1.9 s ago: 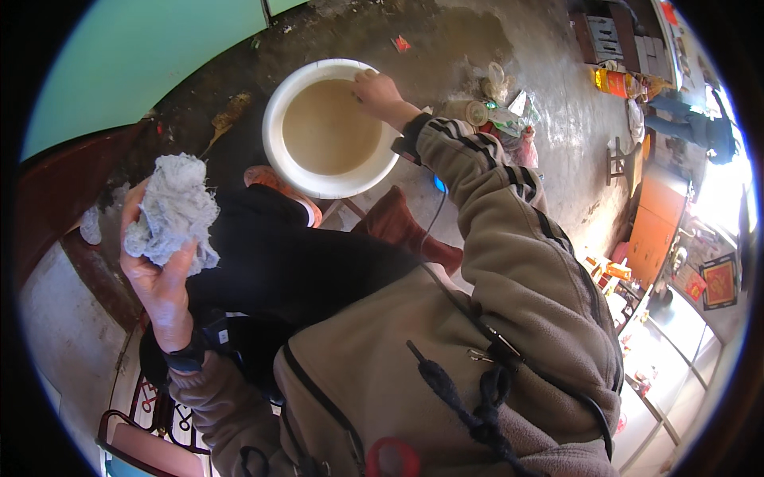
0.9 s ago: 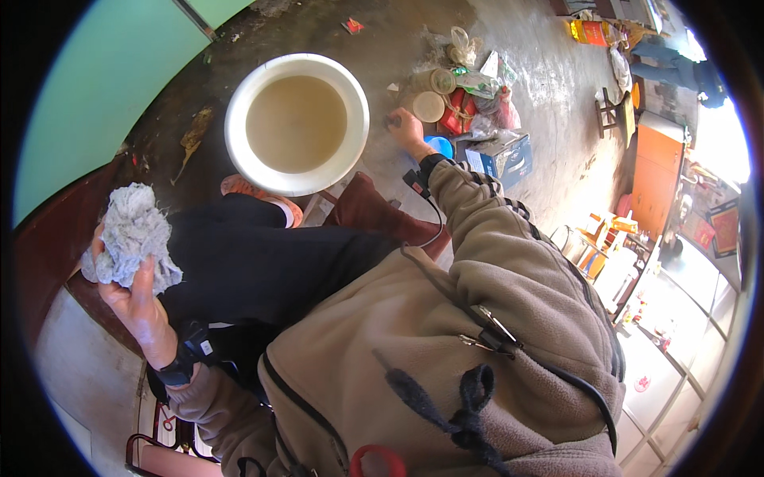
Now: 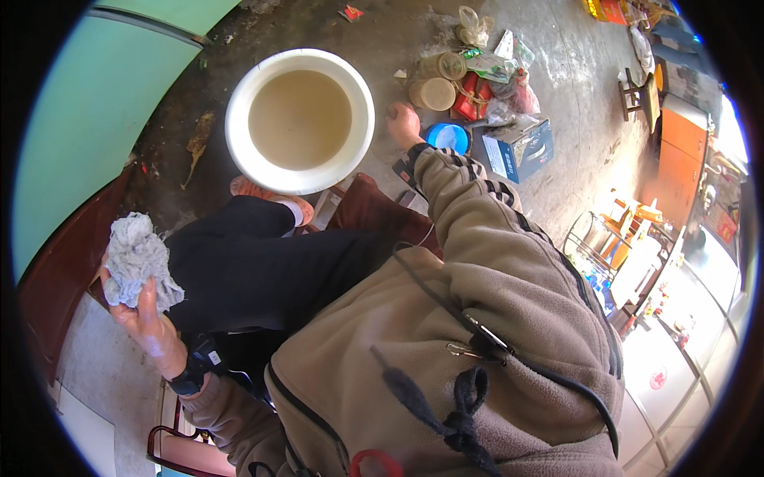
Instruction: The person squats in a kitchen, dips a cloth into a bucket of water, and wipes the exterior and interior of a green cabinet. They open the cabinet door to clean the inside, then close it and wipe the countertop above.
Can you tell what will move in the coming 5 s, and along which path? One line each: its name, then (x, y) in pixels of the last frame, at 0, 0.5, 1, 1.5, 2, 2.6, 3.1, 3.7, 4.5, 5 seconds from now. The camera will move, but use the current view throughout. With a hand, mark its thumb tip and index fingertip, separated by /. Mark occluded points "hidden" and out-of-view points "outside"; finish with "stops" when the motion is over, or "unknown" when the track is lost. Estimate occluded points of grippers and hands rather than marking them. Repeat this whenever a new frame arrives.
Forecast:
white plastic basin: (300, 120) (300, 120) (300, 120) (300, 120) (300, 120) (300, 120) (300, 120) (301, 120) (311, 114) (333, 103)
small dark scouring pad: (392, 113) (401, 120) (398, 129) (395, 139) (392, 149) (311, 107) (324, 120) (346, 137) stops
left hand: (142, 281)/(113, 255) (142, 287)/(112, 261) (141, 287)/(111, 260) (140, 286)/(112, 260) (142, 279)/(112, 250) (156, 281)/(122, 243) (158, 285)/(126, 247) (151, 260)/(121, 235) (147, 265)/(119, 242) (151, 258)/(122, 234)
right hand: (388, 120)/(389, 112) (394, 125)/(396, 118) (404, 139)/(403, 133) (399, 123)/(401, 115) (387, 141)/(387, 137) (322, 107)/(317, 101) (341, 116)/(332, 112) (352, 90)/(368, 66) (367, 101)/(377, 89) (390, 95)/(397, 85)

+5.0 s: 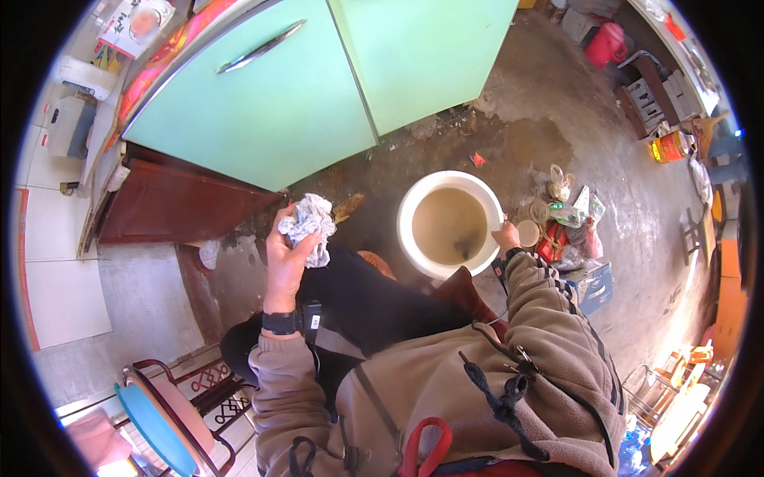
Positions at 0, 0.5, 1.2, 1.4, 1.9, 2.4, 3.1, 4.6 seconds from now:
crumpled grey-white cloth: (309, 227) (297, 208) (373, 153) (398, 142) (420, 165) (435, 157) (446, 122) (446, 139)
mint green cabinet door: (265, 105) (265, 105) (265, 105) (265, 105) (245, 107) (265, 109) (268, 140) (211, 242)
left hand: (317, 234)/(307, 207) (298, 202)/(296, 188) (383, 175)/(369, 151) (332, 128)/(298, 99) (308, 66)/(274, 30) (310, 87)/(268, 51) (309, 136)/(252, 101) (136, 333)/(154, 289)
right hand: (491, 230)/(498, 224) (470, 207)/(480, 178) (376, 178)/(374, 141) (401, 158)/(399, 131) (422, 174)/(422, 154) (435, 167)/(436, 149) (449, 129)/(450, 108) (450, 149)/(449, 132)

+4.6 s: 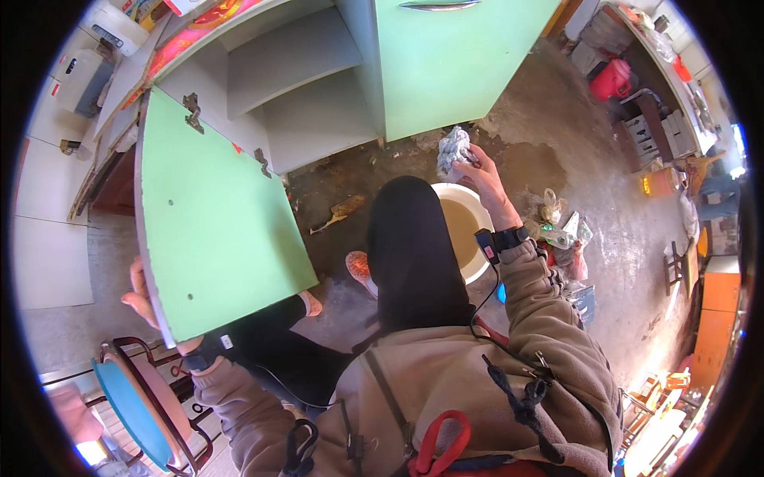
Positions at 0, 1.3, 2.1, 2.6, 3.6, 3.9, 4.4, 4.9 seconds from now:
crumpled grey-white cloth: (454, 151) (351, 126) (290, 166) (360, 138) (270, 135) (247, 135) (224, 122) (230, 120)
mint green cabinet door: (212, 221) (196, 243) (182, 240) (186, 238) (180, 246) (177, 240) (185, 238) (194, 233)
left hand: (124, 303)/(149, 260) (199, 348)/(190, 352) (191, 367)/(183, 362) (189, 377)/(175, 371) (191, 373)/(179, 368) (199, 373)/(186, 367) (194, 364)/(180, 358) (194, 356)/(181, 351)
right hand: (457, 161)/(456, 146) (351, 128)/(343, 112) (298, 172)/(289, 165) (370, 145)/(368, 135) (267, 130)/(266, 128) (251, 135)/(247, 123) (229, 137)/(222, 122) (231, 132)/(230, 117)

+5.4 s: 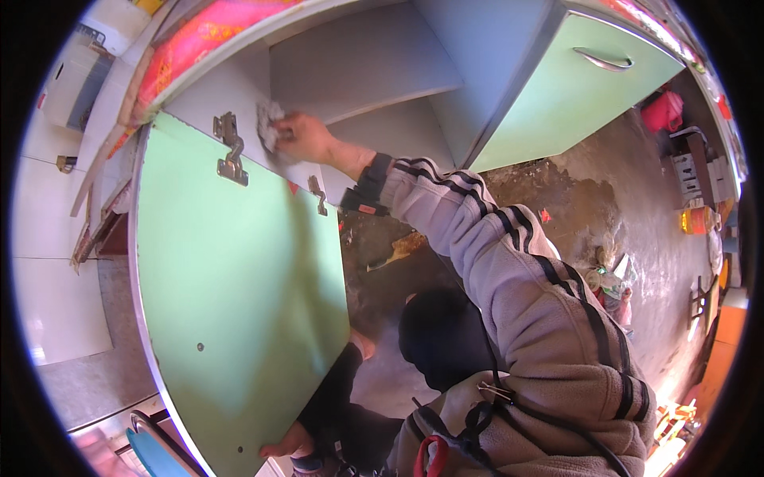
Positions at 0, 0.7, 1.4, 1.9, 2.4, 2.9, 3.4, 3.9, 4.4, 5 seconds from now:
crumpled grey-white cloth: (271, 126) (260, 113) (261, 108) (245, 81) (276, 93) (283, 110) (289, 107) (431, 67) (444, 70) (447, 68)
mint green cabinet door: (236, 280) (243, 283) (245, 284) (240, 289) (242, 286) (245, 282) (253, 281) (254, 272) (261, 276) (265, 282)
left hand: (258, 435)/(236, 414) (259, 423)/(243, 404) (260, 421)/(244, 402) (267, 416)/(250, 405) (269, 421)/(250, 410) (271, 428)/(254, 400) (287, 425)/(267, 400) (265, 397)/(256, 375) (275, 406)/(266, 377) (283, 413)/(276, 384)
right hand: (278, 148)/(271, 129) (264, 126)/(256, 108) (264, 122)/(262, 114) (248, 98)/(242, 85) (271, 106)/(271, 98) (299, 135)/(281, 119) (305, 130)/(294, 122) (439, 96)/(435, 81) (451, 116)/(446, 104) (469, 108)/(461, 96)

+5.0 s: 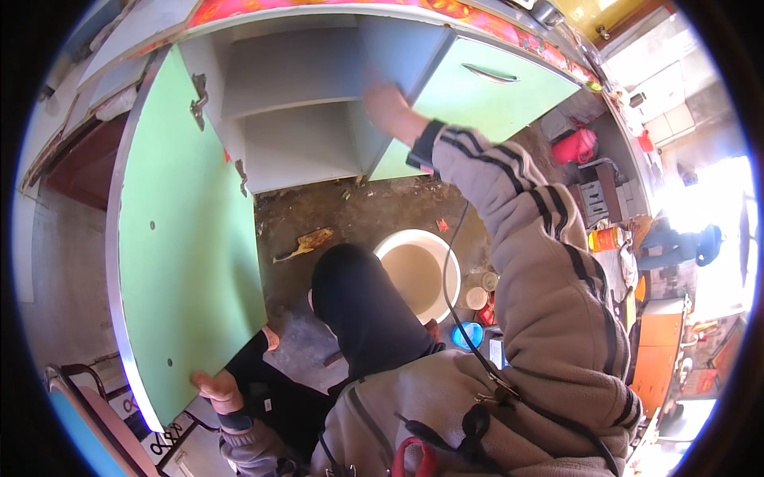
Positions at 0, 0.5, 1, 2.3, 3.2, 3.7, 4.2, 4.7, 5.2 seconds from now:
crumpled grey-white cloth: (370, 83) (378, 104) hidden hidden (364, 178) (357, 171) (359, 178) (352, 135) (348, 127)
mint green cabinet door: (189, 233) (181, 243) (167, 260) (166, 265) (168, 267) (167, 263) (163, 260) (151, 260) (155, 259)
left hand: (189, 372)/(184, 342) (187, 379)/(176, 349) (186, 404)/(174, 366) (166, 437)/(151, 402) (166, 428)/(140, 397) (168, 430)/(153, 408) (157, 390)/(165, 394) (177, 439)/(172, 412) (177, 430)/(171, 405)
right hand: (380, 116)/(376, 107) (395, 106)/(386, 104) (371, 166)/(369, 159) (366, 173)/(363, 170) (388, 183)/(384, 177) (370, 162)/(364, 159) (357, 173)/(357, 169) (353, 147)/(352, 139) (355, 133)/(356, 126)

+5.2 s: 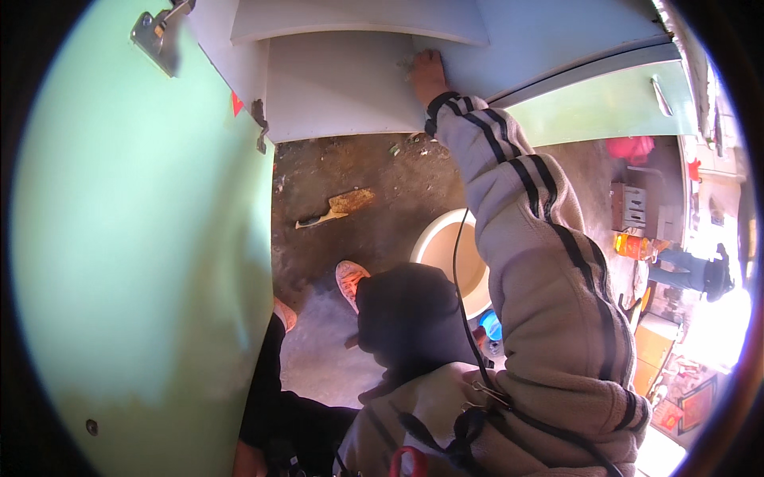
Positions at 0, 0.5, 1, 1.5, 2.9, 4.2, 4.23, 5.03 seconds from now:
crumpled grey-white cloth: (407, 67) (379, 96) (272, 105) (305, 108) (402, 157) (500, 235) (500, 234) (518, 226)
mint green cabinet door: (141, 250) (135, 246) (139, 255) (135, 249) (142, 237) (338, 321) (353, 334) (499, 242)
left hand: (204, 465)/(191, 437) (203, 466)/(188, 439) (199, 463)/(183, 436) (201, 468)/(183, 443) (186, 434)/(161, 416) (437, 339)/(367, 370) (443, 340)/(379, 374) (547, 264)/(543, 238)
right hand: (416, 75)/(418, 68) (371, 91)/(371, 80) (285, 128)/(274, 121) (309, 113)/(306, 96) (402, 161)/(403, 152) (499, 237)/(496, 230) (500, 237)/(497, 230) (517, 229)/(515, 220)

